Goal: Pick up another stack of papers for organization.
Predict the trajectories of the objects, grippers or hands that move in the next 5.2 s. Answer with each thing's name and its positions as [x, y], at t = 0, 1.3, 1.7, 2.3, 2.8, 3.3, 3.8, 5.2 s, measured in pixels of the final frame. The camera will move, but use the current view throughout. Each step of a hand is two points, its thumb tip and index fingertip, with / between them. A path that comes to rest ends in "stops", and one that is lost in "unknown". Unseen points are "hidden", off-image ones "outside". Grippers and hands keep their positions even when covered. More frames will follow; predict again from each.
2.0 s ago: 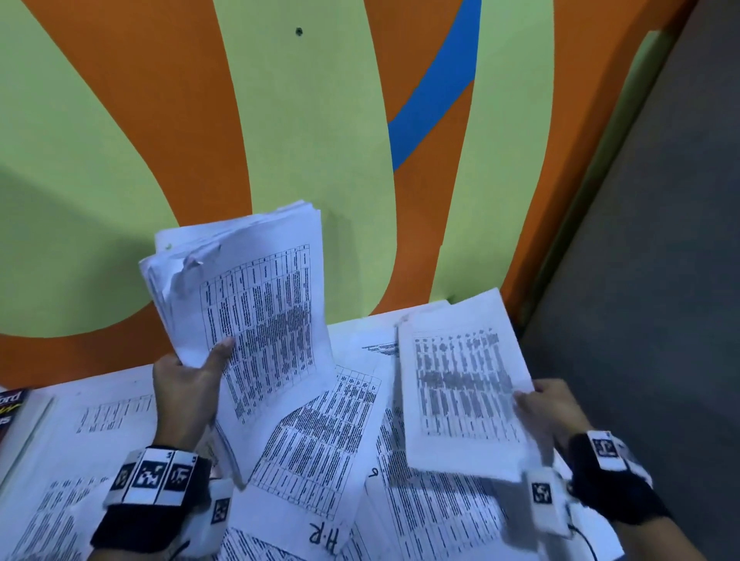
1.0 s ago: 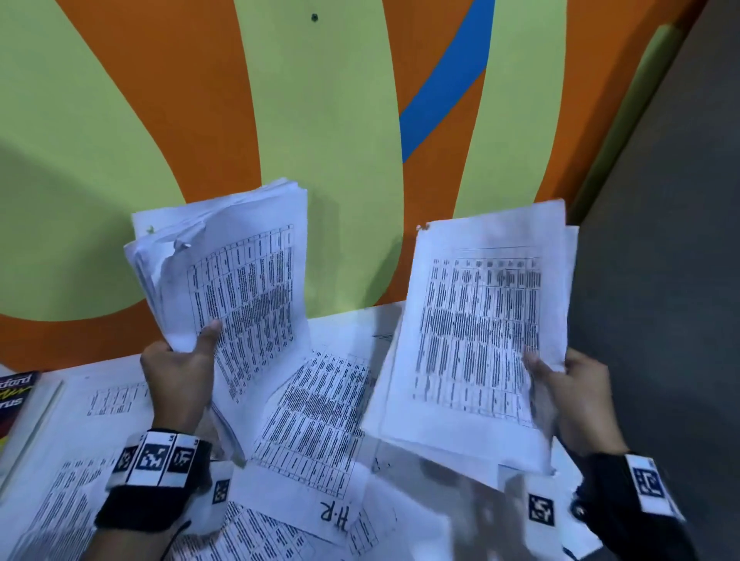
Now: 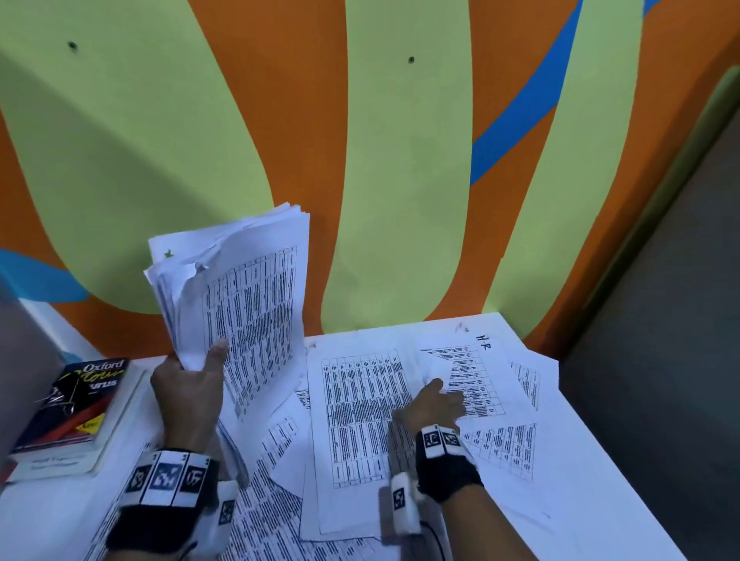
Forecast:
thick stack of printed papers: [240, 326] [227, 330] [224, 325] [222, 327] [214, 336] [202, 331] [202, 310] [347, 288]
thin bunch of printed sheets: [361, 426] [416, 452] [362, 468] [361, 458] [364, 453] [374, 432] [412, 275] [252, 173]
left hand: [226, 338]/[214, 362] [203, 346]/[195, 364] [206, 342]/[198, 352] [201, 343]/[194, 359] [186, 353]/[177, 356] [185, 347]/[175, 350] [188, 321]/[175, 337] [295, 318]/[291, 346]
right hand: [395, 415]/[435, 389] [406, 377]/[405, 367] [358, 398]/[345, 387] [360, 393]/[348, 379] [356, 402]/[351, 390] [371, 360]/[360, 356] [458, 231]/[471, 238] [396, 307]/[412, 269]

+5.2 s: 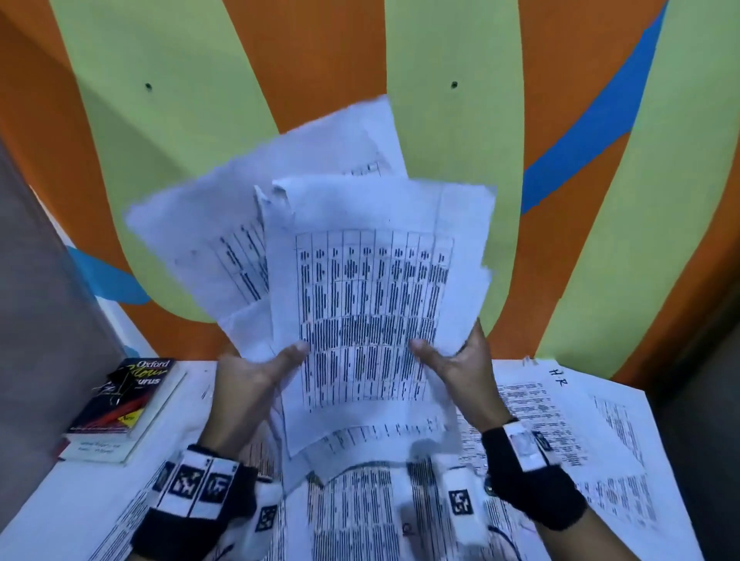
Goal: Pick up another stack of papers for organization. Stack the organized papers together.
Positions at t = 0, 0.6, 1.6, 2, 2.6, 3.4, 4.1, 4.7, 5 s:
thick stack of printed papers: [364, 318] [360, 333] [366, 364] [368, 365] [358, 357] [352, 352] [353, 336] [353, 330] [362, 334]
printed sheets marked H.R: [549, 422] [549, 422] [549, 422] [549, 422] [549, 422] [549, 422] [502, 427] [511, 435] [566, 448]
left hand: [305, 344]/[297, 373] [316, 284]/[286, 316] [345, 345]/[321, 337] [338, 339]/[326, 347] [317, 315]/[310, 317] [324, 342]/[303, 366] [325, 342]/[303, 366] [332, 336]/[310, 361] [339, 340]/[314, 364]
right hand: [416, 344]/[442, 303] [414, 298]/[422, 287] [424, 304]/[430, 272] [438, 304]/[442, 276] [402, 344]/[408, 326] [397, 343]/[409, 311] [547, 429]/[609, 432] [613, 431]/[643, 457] [661, 467]/[664, 472]

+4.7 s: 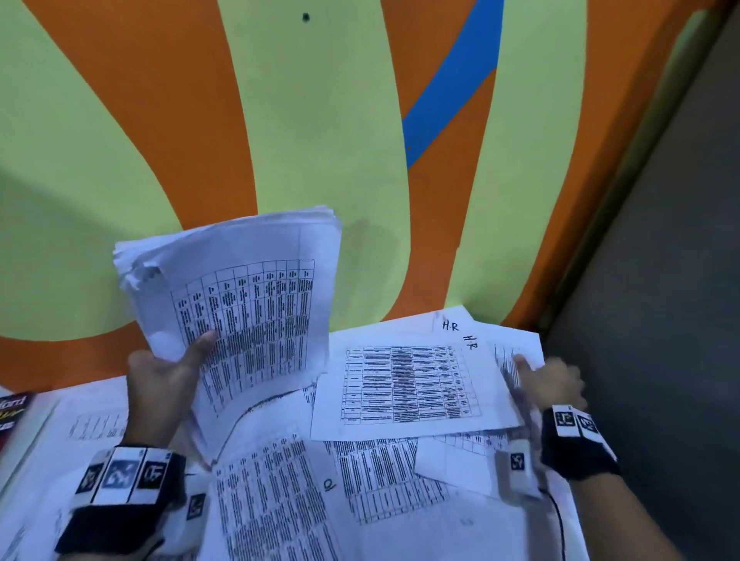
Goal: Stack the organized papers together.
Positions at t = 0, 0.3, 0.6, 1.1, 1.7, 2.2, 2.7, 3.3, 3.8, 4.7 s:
thick stack of printed papers: [240, 318] [251, 321] [247, 322] [240, 321] [192, 323] [161, 334] [86, 343] [46, 385] [113, 381] [232, 409]
printed sheets marked H.R: [428, 384] [474, 384] [541, 326] [485, 355] [434, 400] [428, 380] [383, 353] [368, 461] [389, 343] [191, 430]
left hand: [216, 330]/[191, 363] [226, 332]/[195, 366] [225, 330]/[203, 354] [220, 332]/[199, 360] [174, 337]/[151, 361] [141, 347]/[112, 385] [72, 356]/[24, 412] [23, 406]/outside [63, 383]/[26, 428] [104, 362]/[172, 362]
right hand: [510, 360]/[536, 375] [548, 381]/[551, 385] [590, 289]/[586, 279] [481, 314]/[486, 317] [428, 367]/[424, 357] [442, 345]/[433, 331] [418, 300]/[427, 303] [409, 420]/[417, 414] [429, 314]/[443, 306] [303, 357]/[316, 333]

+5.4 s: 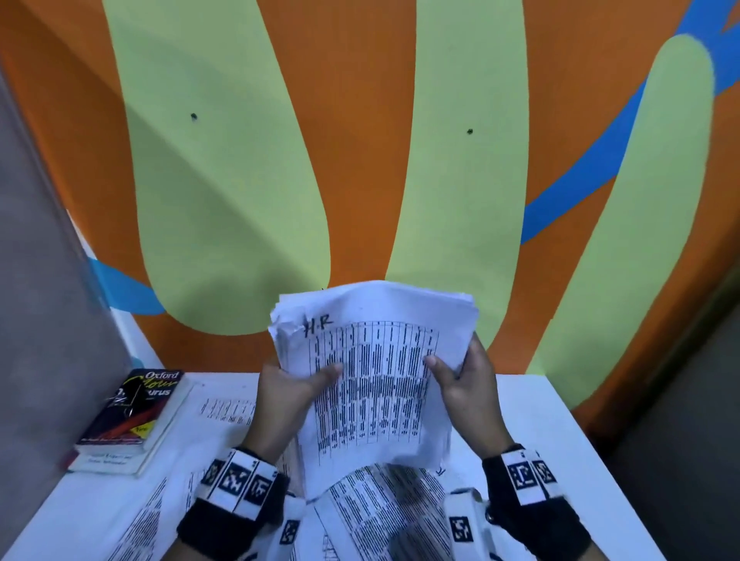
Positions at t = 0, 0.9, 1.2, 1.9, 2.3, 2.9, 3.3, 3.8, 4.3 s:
thick stack of printed papers: [372, 384] [306, 352] [233, 352] [179, 370] [176, 376] [189, 377] [195, 383] [103, 375] outside
printed sheets marked H.R: [372, 384] [306, 352] [236, 351] [181, 369] [180, 375] [193, 377] [199, 382] [109, 374] [4, 407]
printed sheets marked with a round letter: [382, 509] [384, 517] [401, 520] [351, 491] [364, 484] [418, 550] [411, 559] [433, 451] [289, 504]
left hand: [345, 369]/[319, 356] [281, 367]/[253, 404] [213, 367]/[189, 397] [148, 387]/[135, 416] [152, 391]/[118, 440] [170, 390]/[159, 417] [174, 392]/[132, 386] [80, 385]/[22, 446] outside
right hand: [427, 359]/[436, 326] [410, 507]/[449, 455] [440, 480]/[454, 472] [402, 456]/[426, 440] [424, 442]/[429, 443] [430, 474]/[442, 450] [422, 532]/[424, 476] [467, 416]/[499, 398] [300, 509]/[330, 491]

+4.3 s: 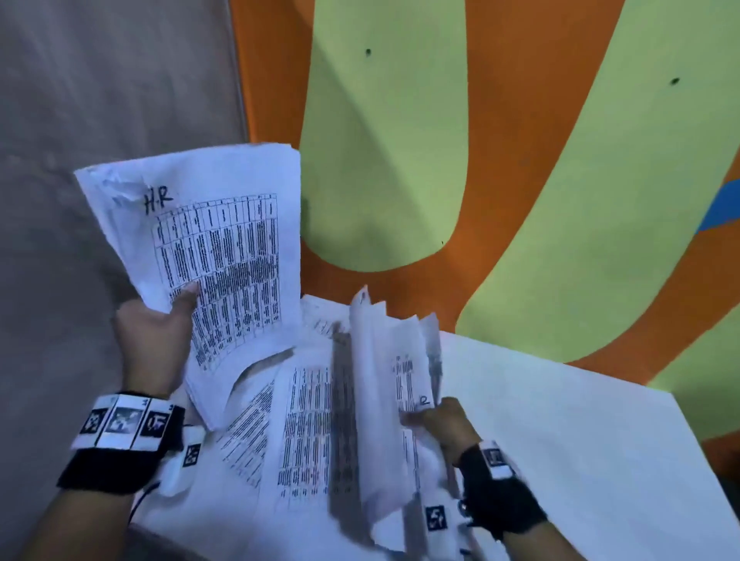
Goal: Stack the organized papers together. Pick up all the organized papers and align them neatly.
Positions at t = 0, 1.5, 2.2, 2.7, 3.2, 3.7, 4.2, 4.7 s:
thick stack of printed papers: [210, 272] [201, 260] [378, 344] [433, 371] [487, 298] [484, 316] [490, 323] [499, 346]
printed sheets marked H.R: [216, 272] [205, 260] [324, 283] hidden hidden hidden hidden hidden
printed sheets marked with a round letter: [391, 416] [368, 379] [425, 351] [441, 372] [487, 300] [483, 321] [489, 328] [498, 351]
left hand: [198, 277]/[178, 306] [184, 266]/[178, 282] [344, 330]/[350, 319] [384, 325]/[403, 341] [439, 299]/[422, 301] [443, 282]/[424, 301] [456, 282]/[427, 304] [476, 317]/[449, 317]
right hand: [395, 425]/[419, 423] [394, 380]/[413, 378] [462, 337]/[476, 329] [475, 386]/[472, 379] [523, 327]/[543, 310] [569, 289]/[573, 308] [553, 294]/[587, 271] [588, 284]/[614, 257]

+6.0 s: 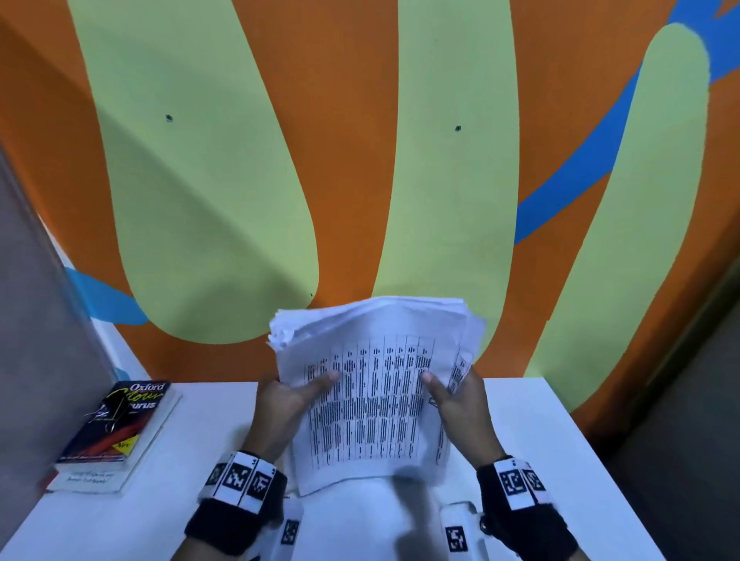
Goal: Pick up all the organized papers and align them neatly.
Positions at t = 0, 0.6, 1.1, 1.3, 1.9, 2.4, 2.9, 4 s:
thick stack of printed papers: [372, 396] [374, 399] [377, 386] [374, 386] [367, 393] [365, 435] [362, 424] [349, 407]
printed sheets marked with a round letter: [372, 399] [375, 405] [377, 388] [374, 388] [367, 396] [365, 438] [362, 429] [349, 407]
left hand: [340, 374]/[321, 374] [341, 377]/[331, 352] [350, 349]/[342, 304] [327, 346]/[320, 345] [287, 389]/[268, 376] [285, 411]/[271, 398] [275, 416]/[264, 396] [295, 362]/[300, 358]
right hand: [423, 372]/[425, 353] [414, 390]/[421, 361] [402, 358]/[420, 353] [435, 359]/[452, 347] [452, 402]/[458, 384] [451, 424]/[457, 407] [448, 425]/[453, 406] [390, 382]/[414, 319]

